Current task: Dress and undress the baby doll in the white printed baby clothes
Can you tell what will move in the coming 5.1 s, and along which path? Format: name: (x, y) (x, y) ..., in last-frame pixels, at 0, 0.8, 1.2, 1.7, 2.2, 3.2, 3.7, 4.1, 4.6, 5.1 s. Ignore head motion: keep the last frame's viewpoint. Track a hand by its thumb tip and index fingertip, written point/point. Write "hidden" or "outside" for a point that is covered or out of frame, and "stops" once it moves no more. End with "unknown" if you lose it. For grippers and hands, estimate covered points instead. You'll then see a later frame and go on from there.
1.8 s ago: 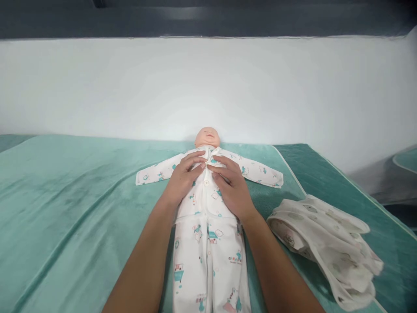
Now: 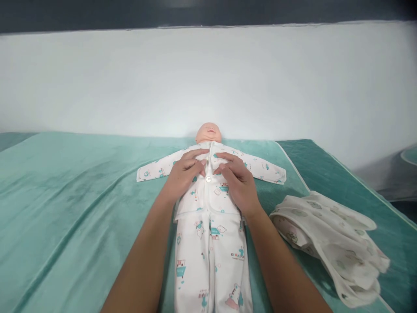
white printed baby shirt: (209, 183) (209, 184) (210, 185) (209, 185) (209, 185) (247, 175) (237, 167) (242, 178) (241, 177) (176, 190)
left hand: (207, 162)/(205, 178) (208, 180)/(207, 184) (209, 179)/(208, 185) (206, 178)/(207, 185) (208, 179)/(210, 183) (169, 152)/(168, 155) (190, 153)/(190, 148) (181, 152)/(182, 153) (170, 155)/(170, 155) (170, 159)/(173, 163)
right hand: (221, 167)/(215, 175) (214, 174)/(212, 182) (213, 176)/(210, 182) (210, 179)/(210, 184) (211, 179)/(210, 185) (275, 158)/(273, 161) (235, 163)/(236, 153) (230, 152)/(221, 146) (239, 148)/(231, 147) (179, 163)/(179, 167)

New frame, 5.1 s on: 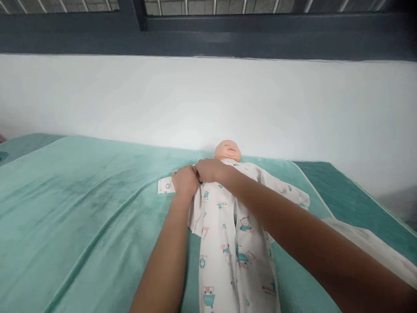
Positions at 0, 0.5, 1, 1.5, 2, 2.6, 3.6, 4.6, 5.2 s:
baby doll: (227, 191) (233, 195) (247, 199) (238, 198) (234, 193) (231, 187) (219, 183) (220, 184) (218, 187)
white printed baby shirt: (197, 203) (201, 203) (206, 205) (202, 209) (269, 204) (269, 208) (268, 202) (264, 203) (291, 227)
left hand: (193, 171)/(195, 175) (188, 167)/(190, 172) (182, 181)/(183, 173) (192, 182)/(194, 174) (199, 185)/(207, 169) (266, 188)/(265, 184) (260, 182)/(263, 181) (250, 170)/(257, 171) (269, 187)/(268, 178)
right hand: (203, 177)/(202, 181) (207, 175)/(205, 172) (214, 173)/(213, 169) (225, 167)/(218, 172) (273, 188)/(263, 175) (270, 181)/(268, 174) (282, 185)/(272, 175) (281, 187)/(275, 180) (313, 185)/(312, 172)

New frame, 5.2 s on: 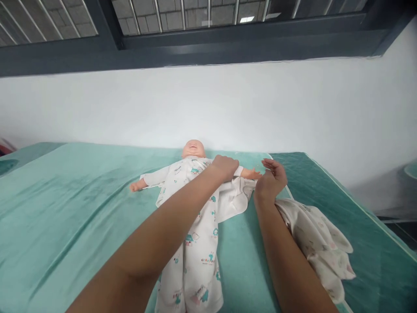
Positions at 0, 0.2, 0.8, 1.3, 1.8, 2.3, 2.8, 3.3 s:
baby doll: (190, 180) (191, 180) (193, 188) stops
white printed baby pants: (194, 242) (194, 242) (194, 242) (185, 244) (190, 247) (189, 256) (191, 256) (190, 247)
left hand: (232, 177)/(233, 169) (237, 177)/(236, 172) (190, 170)/(188, 165) (186, 172)/(189, 170) (170, 191)/(164, 197) (169, 210)/(160, 213) (171, 208)/(166, 210) (171, 205)/(169, 190)
right hand: (265, 172)/(264, 162) (248, 167)/(243, 159) (203, 174)/(205, 164) (181, 173)/(188, 165) (216, 198)/(217, 192) (213, 205)/(222, 210) (208, 220)/(215, 212) (205, 203)/(224, 212)

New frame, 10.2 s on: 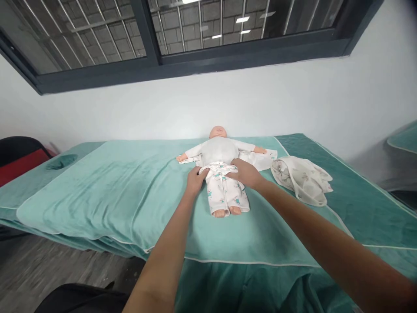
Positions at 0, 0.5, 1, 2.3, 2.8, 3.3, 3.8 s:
white printed baby pants: (225, 188) (226, 189) (225, 189) (231, 190) (235, 206) (248, 202) (221, 157)
left hand: (208, 169)/(202, 176) (207, 170)/(203, 176) (213, 177)/(211, 174) (233, 210)/(220, 184) (227, 230)/(228, 205) (184, 260)/(205, 230) unknown
right hand: (228, 173)/(231, 169) (232, 181)/(236, 180) (232, 183)/(242, 183) (235, 209)/(242, 199) (246, 215)/(248, 210) (293, 208)/(308, 207) unknown

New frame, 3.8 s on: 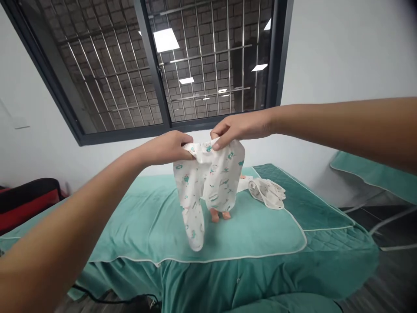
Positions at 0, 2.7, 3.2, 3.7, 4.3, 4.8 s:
baby doll: (220, 211) (183, 174) (168, 181) stops
white printed baby shirt: (244, 183) (244, 183) (244, 183) (244, 183) (230, 191) (234, 183)
white printed baby pants: (208, 174) (212, 216) (212, 216) (212, 216) (204, 214) (222, 185)
left hand: (195, 160)/(185, 160) (180, 175)/(183, 177) (162, 181)/(165, 183) (150, 188)/(151, 190) (188, 193)/(185, 194) (214, 182)/(218, 181)

